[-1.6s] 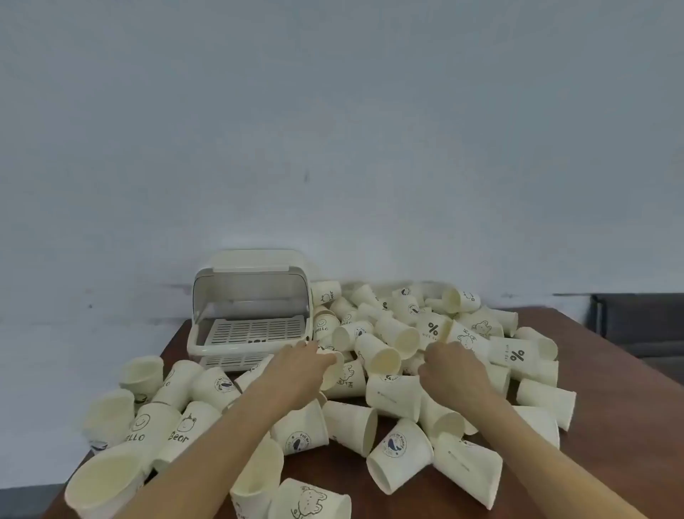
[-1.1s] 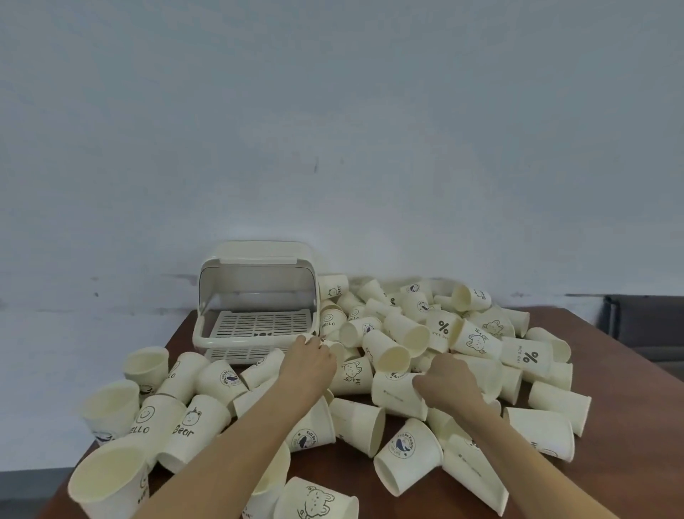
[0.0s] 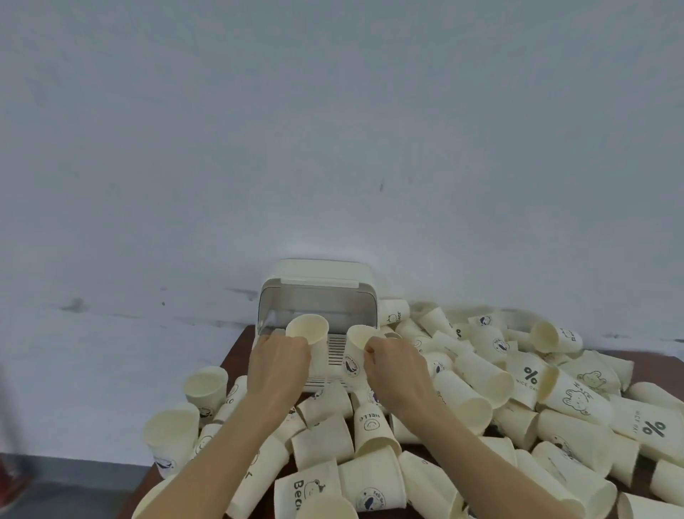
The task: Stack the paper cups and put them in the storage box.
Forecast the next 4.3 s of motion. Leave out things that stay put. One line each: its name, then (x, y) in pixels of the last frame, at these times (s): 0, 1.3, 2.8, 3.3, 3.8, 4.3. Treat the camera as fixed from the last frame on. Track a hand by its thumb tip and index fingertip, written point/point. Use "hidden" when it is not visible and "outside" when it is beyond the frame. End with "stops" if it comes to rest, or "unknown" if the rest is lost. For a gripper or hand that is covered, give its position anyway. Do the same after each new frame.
white paper cup: (310, 342) (286, 347) stops
paper cup with blue logo: (359, 355) (325, 350) stops
left hand: (296, 360)/(294, 365) (271, 357)/(279, 348) (400, 382)/(414, 376) (438, 421)/(453, 411) (440, 417)/(449, 399) (468, 393)/(467, 393)
right hand: (376, 348)/(373, 359) (337, 358)/(333, 363) (473, 385)/(460, 365) (529, 414)/(516, 383) (537, 421)/(523, 390) (578, 396)/(558, 390)

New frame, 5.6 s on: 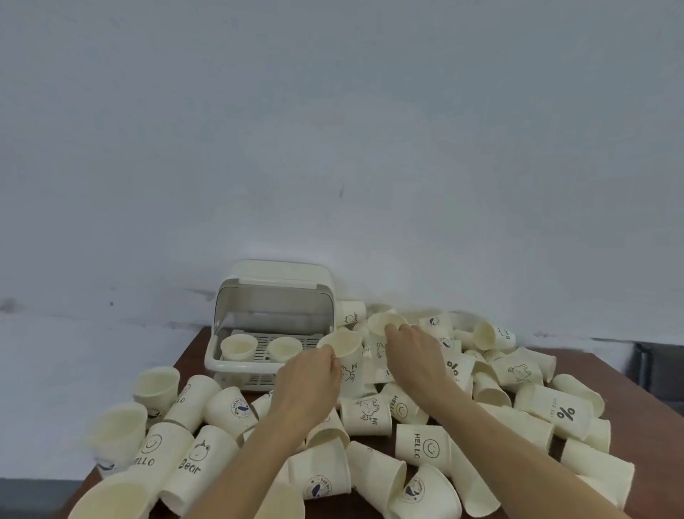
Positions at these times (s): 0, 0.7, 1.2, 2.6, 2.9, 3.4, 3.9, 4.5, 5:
paper cup with cartoon animal: (345, 362) (246, 355) (229, 338) (231, 343) (227, 341) (231, 346) stops
paper cup with bear drawing: (384, 334) (288, 324) (285, 345) (278, 345) stops
paper cup with blue logo: (425, 495) (425, 495) (425, 495) (425, 495) (425, 495) (425, 495) (425, 495) (425, 495) (434, 516)
left hand: (337, 350)/(333, 364) (230, 347)/(233, 361) (212, 338)/(218, 344) (226, 356)/(232, 341) (239, 347)/(245, 338) (288, 370)/(297, 351) (343, 417)/(358, 402) (427, 469)/(441, 462) (428, 484)/(444, 467)
right hand: (405, 345)/(395, 348) (297, 322)/(297, 330) (295, 358)/(292, 357) (278, 358)/(277, 352) (283, 357)/(281, 348) (326, 386)/(319, 368) (398, 465)/(395, 426) outside/(484, 490) outside

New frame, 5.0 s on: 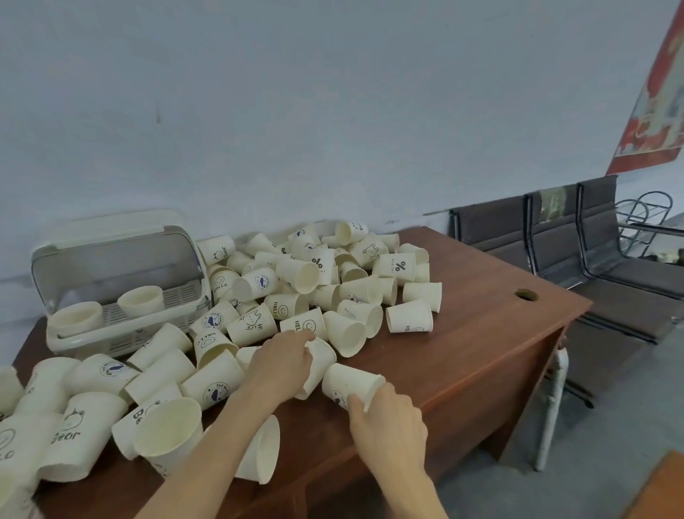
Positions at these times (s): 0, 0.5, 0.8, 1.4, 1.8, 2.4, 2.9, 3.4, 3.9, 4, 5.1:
paper cup with blue logo: (316, 366) (313, 369) (314, 373) (302, 340) (266, 316) (182, 309) (113, 306) (75, 295) (69, 291) (76, 300) (72, 315)
paper cup with small text: (353, 387) (376, 342) (355, 301) (316, 267) (261, 262) (195, 284) (127, 258) (124, 296) (133, 296) stops
left hand: (303, 345)/(315, 331) (309, 332)/(320, 316) (315, 339)/(317, 336) (293, 309)/(291, 318) (242, 293)/(245, 304) (152, 296)/(157, 306) (80, 298)/(91, 304) (37, 289)/(53, 298) (36, 286)/(45, 294) (46, 293)/(54, 300) (88, 303)/(94, 300)
right hand: (358, 387)/(374, 390) (377, 357)/(378, 374) (363, 323)/(364, 334) (338, 286)/(335, 292) (284, 273)/(287, 283) (223, 281)/(225, 295) (149, 259)/(149, 265) (147, 299)/(145, 304) (148, 315)/(142, 305) (148, 315)/(141, 305) (156, 310)/(139, 282)

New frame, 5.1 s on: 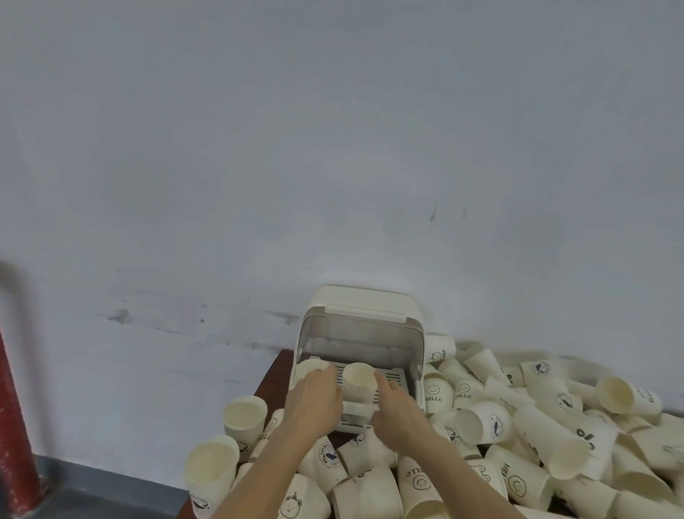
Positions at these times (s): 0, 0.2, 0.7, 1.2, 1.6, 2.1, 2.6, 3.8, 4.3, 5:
white printed paper cup: (549, 441) (549, 441) (549, 441) (549, 441) (549, 441) (556, 441) (553, 439) (399, 367) (319, 348) (319, 374)
paper cup with percent sign: (591, 441) (591, 441) (591, 441) (591, 441) (591, 441) (598, 438) (619, 434) (492, 383) (442, 388) (373, 350)
left hand: (335, 379)/(336, 374) (371, 385)/(373, 376) (466, 419)/(468, 405) (531, 455)/(534, 441) (545, 464)/(551, 452) (554, 466)/(561, 454) (546, 465)/(555, 447) (396, 374)/(402, 379) (315, 360)/(317, 360) (312, 386)/(317, 381)
right hand: (379, 409)/(372, 369) (404, 409)/(392, 385) (490, 431)/(480, 398) (588, 451)/(573, 414) (618, 442)/(608, 427) (634, 441)/(624, 435) (662, 437)/(651, 443) (516, 387)/(507, 396) (462, 387)/(456, 399) (385, 348)/(381, 352)

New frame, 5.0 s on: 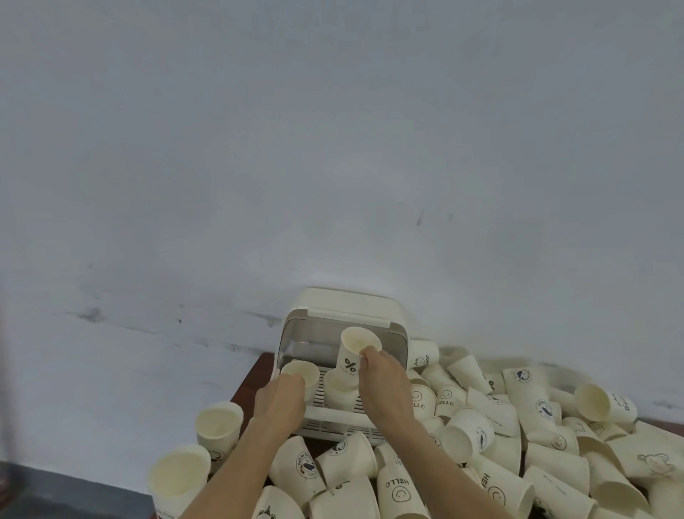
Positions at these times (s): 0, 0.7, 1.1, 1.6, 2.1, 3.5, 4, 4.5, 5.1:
paper cup with percent sign: (356, 355) (342, 380) (338, 383) stops
paper cup with blue logo: (467, 436) (467, 436) (467, 436) (467, 436) hidden (471, 428) (565, 473) (642, 510) (624, 510)
paper cup with percent sign: outside outside outside outside outside outside outside outside (660, 484)
left hand: (292, 392)/(297, 387) (291, 393)/(297, 384) (291, 392)/(297, 383) (303, 391)/(310, 371) (396, 390)/(403, 385) (489, 423)/(484, 417) (577, 434)/(565, 432) (651, 488)/(620, 479) (634, 480)/(606, 475)
right hand: (368, 354)/(364, 358) (352, 394)/(349, 386) (339, 401)/(337, 399) (346, 404)/(346, 388) (454, 423)/(447, 410) (640, 505)/(618, 478) outside outside outside

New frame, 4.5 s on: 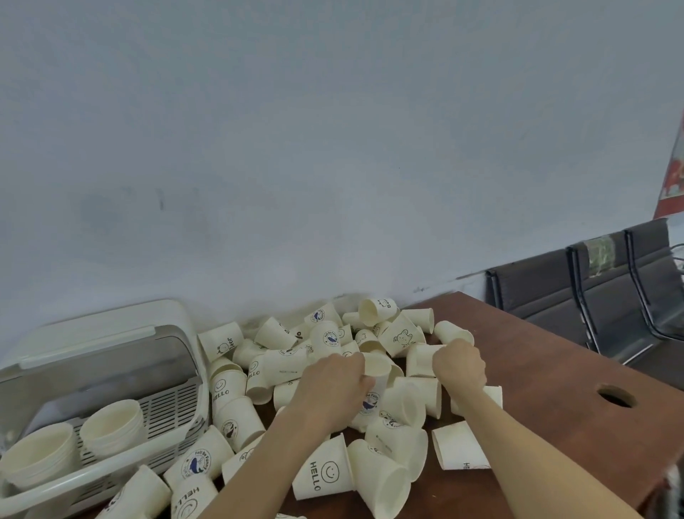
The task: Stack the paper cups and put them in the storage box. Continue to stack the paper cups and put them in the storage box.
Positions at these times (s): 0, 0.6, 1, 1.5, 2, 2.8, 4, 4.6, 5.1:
paper cup with blue logo: (370, 387) (358, 395) (310, 398) (194, 417) (89, 446) (5, 435) (25, 450) (34, 456) (34, 456)
paper cup with percent sign: (426, 360) (406, 351) (356, 340) (241, 364) (131, 380) (109, 425) (97, 430) (106, 431) (106, 431)
left hand: (369, 368)/(355, 372) (356, 370)/(345, 376) (304, 372)/(303, 383) (182, 394)/(184, 409) (65, 430)/(72, 442) outside (34, 448)/(45, 442) (174, 403)/(179, 398) (295, 387)/(294, 369)
right hand: (450, 356)/(448, 358) (424, 358)/(423, 358) (369, 335)/(367, 343) (247, 358)/(249, 358) (132, 380)/(140, 393) (128, 425)/(128, 424) (119, 433)/(113, 416) (212, 403)/(200, 394) (367, 382)/(346, 363)

